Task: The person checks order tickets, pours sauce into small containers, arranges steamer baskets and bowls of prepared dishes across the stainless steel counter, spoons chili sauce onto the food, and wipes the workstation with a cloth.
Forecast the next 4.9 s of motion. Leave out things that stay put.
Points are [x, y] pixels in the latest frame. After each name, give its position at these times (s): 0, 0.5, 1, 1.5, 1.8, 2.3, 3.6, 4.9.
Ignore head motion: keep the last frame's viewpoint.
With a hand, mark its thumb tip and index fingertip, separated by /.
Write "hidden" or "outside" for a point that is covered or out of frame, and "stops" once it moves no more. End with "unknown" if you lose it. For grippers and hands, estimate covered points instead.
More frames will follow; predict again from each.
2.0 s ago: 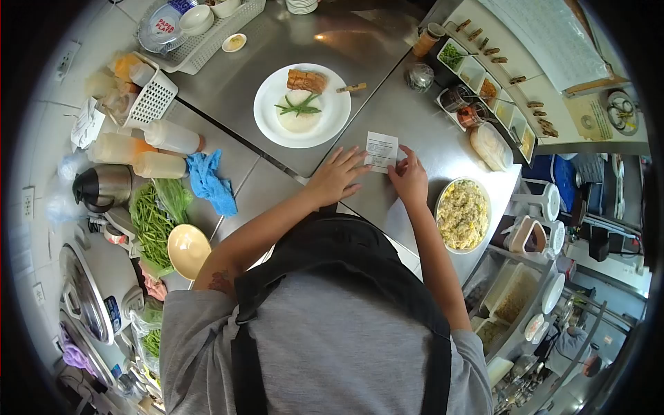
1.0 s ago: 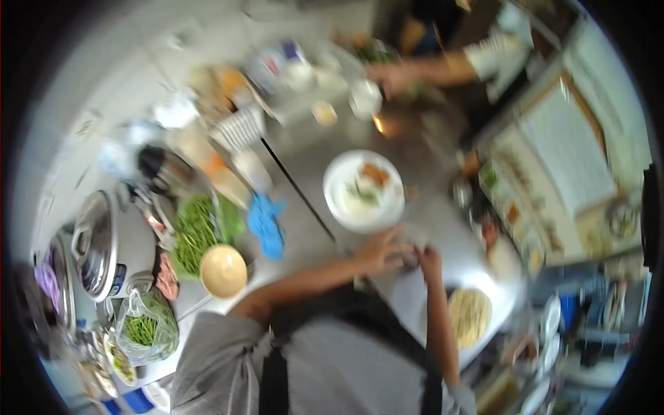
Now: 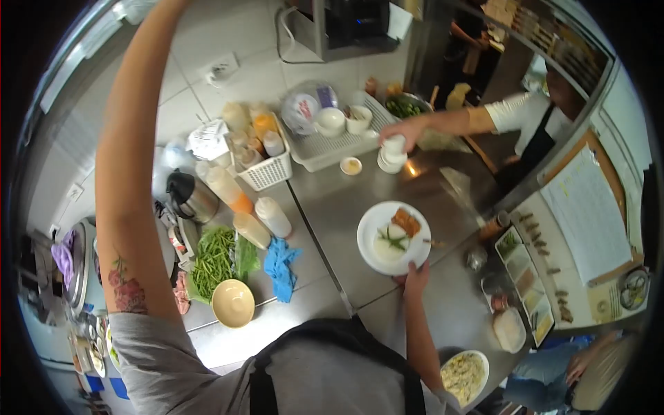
white plate with rice and pork: [394, 239] [426, 203] [412, 191] stops
small white sauce cup: hidden hidden [391, 154] [365, 181] [327, 187] stops
stack of small white sauce cups: [391, 161] [391, 161] [391, 161] [391, 161] [391, 161] [391, 161] [393, 157] [326, 130]
squeeze bottle of brown sauce: [257, 111] [257, 111] [257, 111] [257, 111] [257, 111] [257, 105] [384, 184] [376, 191]
left hand: outside [286, 119]/[288, 104] [338, 277]/[348, 265] [285, 238]/[293, 226] [248, 119]/[242, 109] [268, 103]/[258, 93] [396, 172]/[398, 141] [337, 146]/[321, 124]
right hand: [415, 260]/[427, 252] [444, 224]/[450, 220] [388, 166]/[403, 143] [361, 191]/[368, 164] [326, 201]/[326, 170] [331, 198]/[332, 180] [359, 181]/[358, 178] [363, 185]/[360, 181]

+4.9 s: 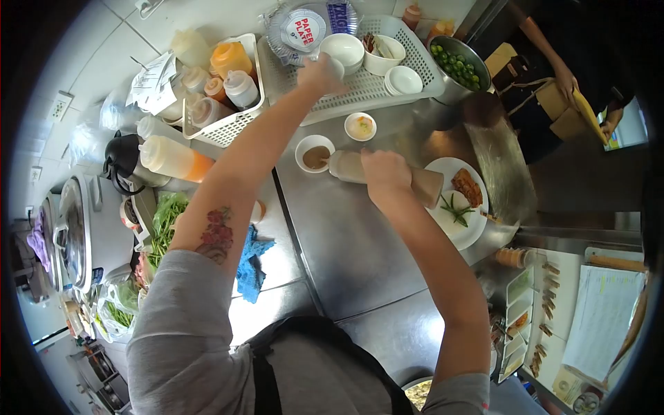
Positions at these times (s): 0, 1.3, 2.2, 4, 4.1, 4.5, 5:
stack of small white sauce cups: [331, 68] hidden [63, 284] hidden hidden hidden hidden
squeeze bottle of brown sauce: [389, 176] [143, 35] hidden hidden hidden hidden hidden
white plastic rice paddle: hidden hidden hidden hidden hidden [88, 334] [88, 292]
left hand: [344, 93]/[325, 55] [147, 315]/[141, 299] unknown
right hand: [373, 171]/[370, 162] [160, 56]/[170, 5] unknown

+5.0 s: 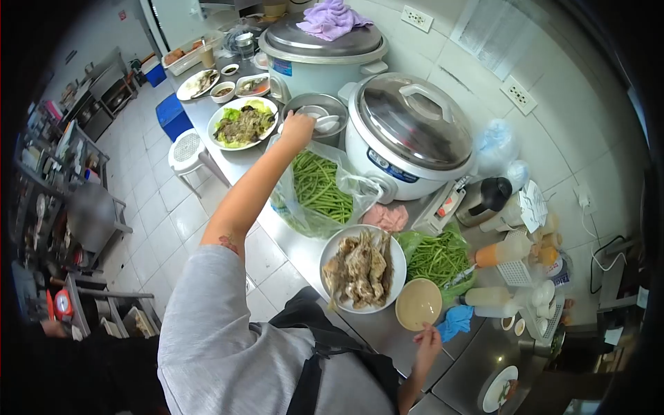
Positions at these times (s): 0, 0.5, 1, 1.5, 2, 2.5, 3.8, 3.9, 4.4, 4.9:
white plastic rice paddle: [320, 122] [317, 114] [304, 111] [302, 108] [342, 91] outside outside outside outside outside
left hand: [306, 130]/[313, 119] [310, 121]/[319, 95] [298, 91]/[306, 90] [296, 83]/[304, 81] [289, 86]/[294, 79] outside outside outside outside outside
right hand: [428, 325]/[422, 324] [433, 302]/[431, 297] [419, 309]/[420, 302] [416, 337]/[418, 330] [409, 362]/[410, 352] outside outside outside outside outside

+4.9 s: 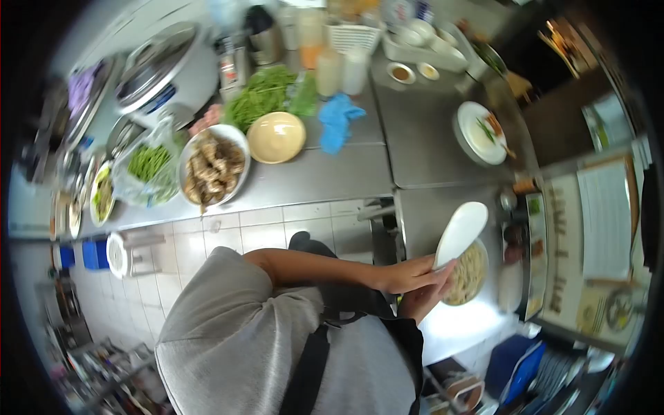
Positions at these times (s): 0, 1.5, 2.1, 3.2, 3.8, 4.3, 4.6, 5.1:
blue cleaning cloth: [338, 121] [426, 316] [488, 255] [420, 292] [450, 219] [404, 153] [368, 152] [368, 152]
left hand: [442, 276]/[451, 268] [409, 197]/[423, 196] [466, 242]/[468, 238] [430, 271]/[418, 278] [390, 222]/[379, 233] [305, 257]/[310, 253] [235, 231]/[227, 223] [223, 215]/[228, 225]
right hand: [422, 273]/[452, 262] [419, 320]/[437, 319] [489, 261]/[496, 253] [436, 296]/[436, 281] [474, 210]/[462, 210] [412, 129]/[401, 130] [329, 203]/[328, 189] [233, 258]/[235, 253]

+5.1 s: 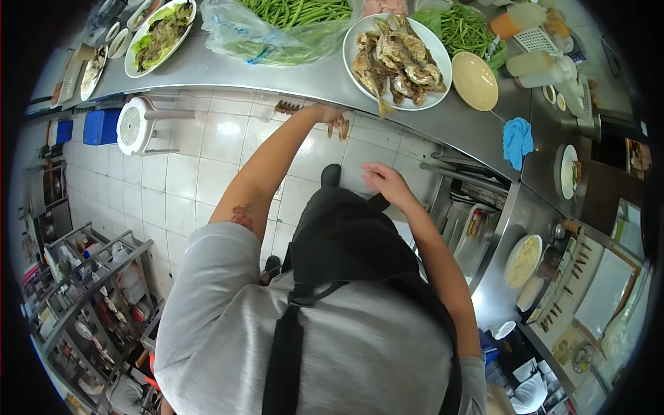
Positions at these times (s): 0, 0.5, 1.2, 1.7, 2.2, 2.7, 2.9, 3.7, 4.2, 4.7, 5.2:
blue cleaning cloth: [518, 141] [518, 141] [518, 141] [518, 141] [518, 141] [518, 141] [518, 141] [518, 141] [518, 141] [452, 200] [506, 295]
wooden clothespin: hidden [341, 153] [514, 238] hidden hidden hidden hidden hidden [537, 276] stops
left hand: [353, 114]/[345, 127] [345, 126]/[341, 147] [342, 135]/[348, 126] [386, 181]/[392, 175] [265, 98]/[274, 106] [157, 31]/[157, 25] [131, 62]/[138, 54] [192, 150]/[200, 142] [321, 175]/[317, 155] [411, 241]/[413, 234] [492, 252]/[495, 247]
right hand: [366, 174]/[363, 167] [338, 167]/[337, 170] [524, 259]/[521, 255] [531, 274]/[530, 273] [583, 221]/[587, 220] [511, 0]/outside outside [523, 131]/[524, 133] [500, 194]/[506, 181] [454, 211]/[455, 203] [522, 294]/[517, 296]

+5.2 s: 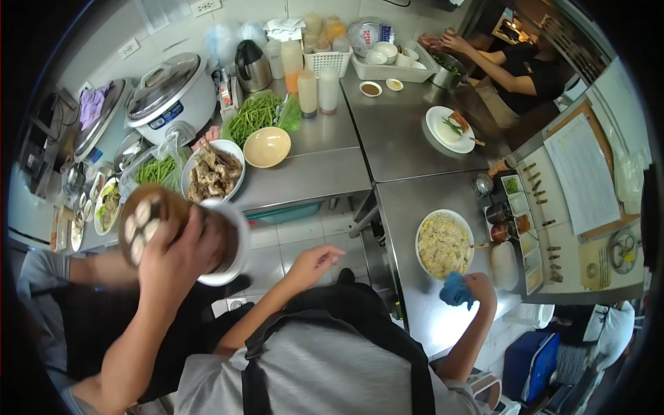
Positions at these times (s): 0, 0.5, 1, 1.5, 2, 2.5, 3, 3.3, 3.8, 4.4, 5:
stack of bamboo steamers with dumplings: [171, 232] [171, 232] [171, 232] [171, 232] [171, 232] [408, 143] [407, 151] [401, 153] [397, 146] [374, 135] [323, 141]
plain white round plate: [223, 245] [223, 245] [223, 245] [223, 245] [223, 245] [386, 155] [387, 154] [383, 155] [380, 151] [375, 151] [383, 143]
left hand: [335, 260]/[341, 254] [371, 265]/[376, 258] [398, 269]/[404, 256] [390, 239]/[391, 232] [361, 126]/[362, 135] [386, 101]/[386, 120] [382, 106]/[383, 124] [376, 110]/[379, 126] [369, 107]/[374, 123] [341, 105]/[352, 117] [288, 112]/[296, 120]
right hand: [465, 276]/[466, 282] [480, 226]/[486, 229] [550, 287]/[560, 286] [437, 219]/[432, 208] [412, 203]/[415, 196] [417, 175]/[417, 181] [420, 169]/[417, 173] [420, 167]/[413, 173] [415, 154]/[415, 154] [398, 133]/[394, 132] [347, 119]/[342, 123]

